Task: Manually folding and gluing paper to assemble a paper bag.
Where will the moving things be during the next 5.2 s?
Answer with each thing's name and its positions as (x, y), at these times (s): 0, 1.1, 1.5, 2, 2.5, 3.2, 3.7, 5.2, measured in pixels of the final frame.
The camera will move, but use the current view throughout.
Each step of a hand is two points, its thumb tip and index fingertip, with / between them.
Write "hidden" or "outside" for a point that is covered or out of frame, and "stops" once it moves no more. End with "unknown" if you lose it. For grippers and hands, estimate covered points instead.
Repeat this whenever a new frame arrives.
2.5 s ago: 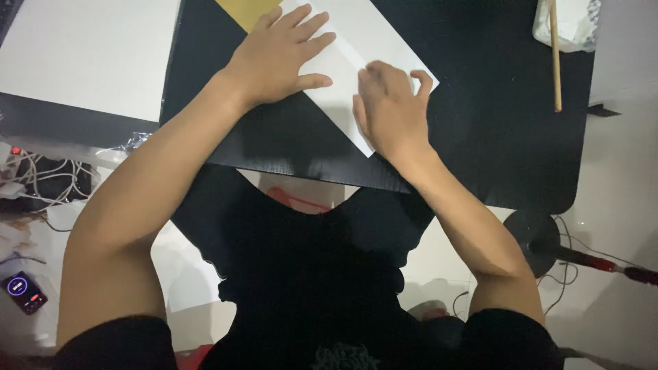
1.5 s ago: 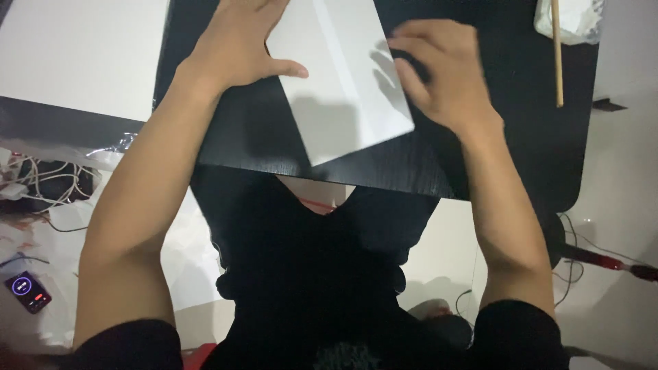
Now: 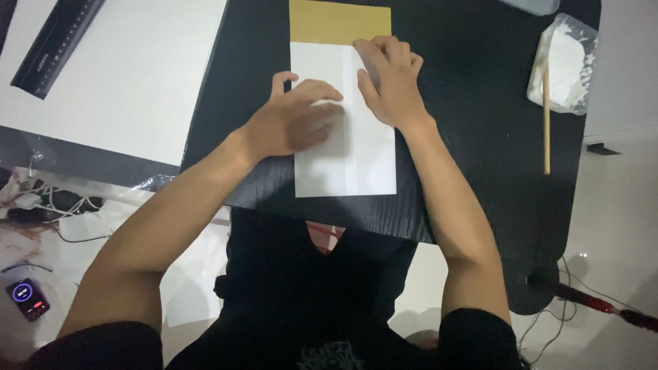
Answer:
left hand: (329, 124)/(336, 118) (327, 102)/(323, 105) (324, 102)/(324, 105) (264, 277)/(270, 264) (265, 280)/(259, 280) (368, 283)/(362, 279) (365, 295)/(365, 294) (329, 84)/(346, 82)
right hand: (362, 70)/(355, 48) (360, 77)/(355, 55) (360, 78)/(356, 58) (362, 79)/(357, 59) (369, 73)/(356, 62) (370, 76)/(357, 67) (367, 79)/(360, 57) (355, 79)/(347, 58)

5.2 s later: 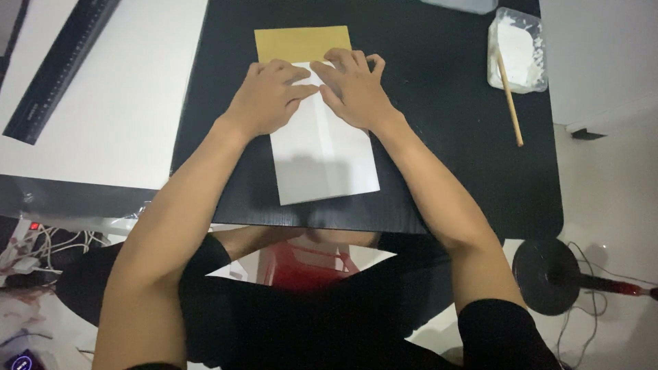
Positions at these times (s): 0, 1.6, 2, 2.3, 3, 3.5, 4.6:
left hand: (299, 94)/(315, 91) (291, 82)/(282, 86) (288, 83)/(292, 68) stops
right hand: (322, 85)/(312, 68) (335, 139)/(331, 111) (316, 82)/(308, 57) (314, 78)/(309, 46) (311, 85)/(307, 62) (308, 86)/(306, 62) (314, 240)/(320, 177)

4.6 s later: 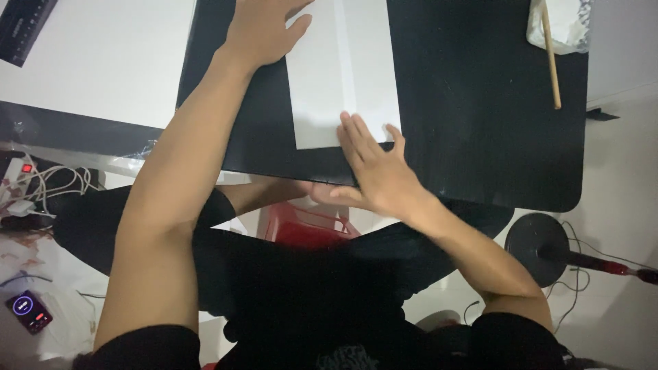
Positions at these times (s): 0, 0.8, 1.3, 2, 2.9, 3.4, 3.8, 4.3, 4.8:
right hand: (328, 194)/(339, 127) (311, 38)/outside (305, 82)/(326, 27) (322, 190)/(341, 127) (330, 187)/(342, 138) (341, 151)/(352, 113) (321, 189)/(340, 132) (331, 171)/(342, 126) (320, 197)/(323, 166)

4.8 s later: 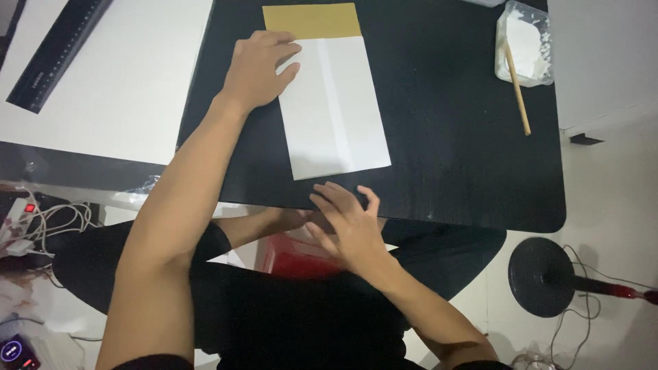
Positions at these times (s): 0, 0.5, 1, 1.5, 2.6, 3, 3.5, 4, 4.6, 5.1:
left hand: (296, 66)/(299, 52) (295, 65)/(299, 52) (296, 66)/(299, 56) (296, 68)/(300, 62) (339, 123)/(335, 120) (323, 130)/(313, 133) (302, 127)/(289, 134) (367, 131)/(350, 123) (383, 125)/(371, 116) (315, 131)/(306, 128)
right hand: (309, 226)/(312, 196) (302, 221)/(311, 179) (316, 204)/(334, 171) (310, 198)/(324, 167) (306, 200)/(317, 170) (303, 199)/(319, 170) (302, 194)/(318, 172) (301, 194)/(317, 172) (302, 193)/(315, 167) (296, 189)/(316, 165)

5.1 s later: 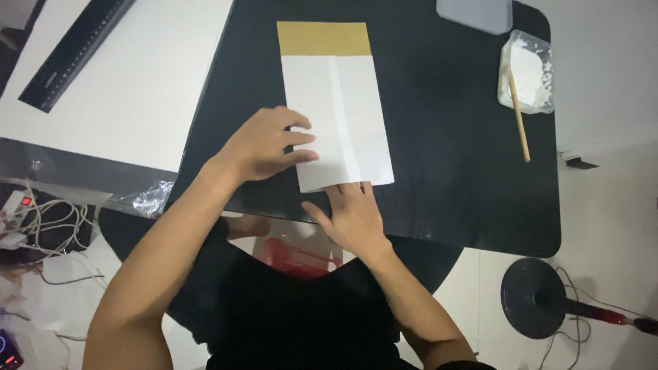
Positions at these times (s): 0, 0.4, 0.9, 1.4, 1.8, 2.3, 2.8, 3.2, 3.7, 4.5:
left hand: (322, 148)/(312, 143) (297, 145)/(302, 138) (295, 143)/(297, 137) (294, 144)/(296, 142) (295, 141)/(295, 141) (300, 131)/(296, 137) (306, 127)/(304, 135) (305, 133)/(300, 146) (301, 135)/(287, 154) (304, 130)/(306, 133)
right hand: (300, 204)/(320, 181) (300, 199)/(322, 180) (301, 201)/(321, 181) (303, 192)/(320, 170) (306, 190)/(325, 160) (305, 184)/(327, 151) (307, 181)/(327, 153) (296, 189)/(323, 183) (293, 194)/(326, 170) (305, 179)/(329, 135)

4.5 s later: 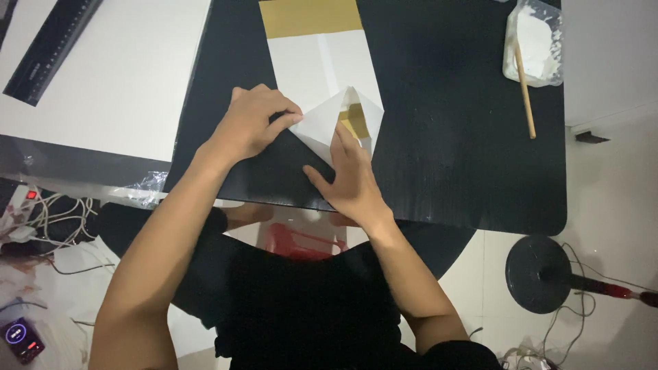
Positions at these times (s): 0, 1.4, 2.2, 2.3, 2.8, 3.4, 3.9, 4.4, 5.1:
white paper bag with gold band: (326, 84) (321, 79) (318, 68) (320, 65) (320, 69) stops
left hand: (298, 113)/(301, 116) (290, 105)/(290, 108) (282, 93)/(284, 95) (281, 91)/(284, 95) stops
right hand: (301, 165)/(324, 118) (379, 116)/(371, 95) (370, 121)/(366, 88) (371, 120)/(367, 85) (363, 137)/(354, 115) (334, 146)/(323, 138) (290, 144)/(289, 109) (314, 173)/(313, 135) (338, 181)/(339, 150)

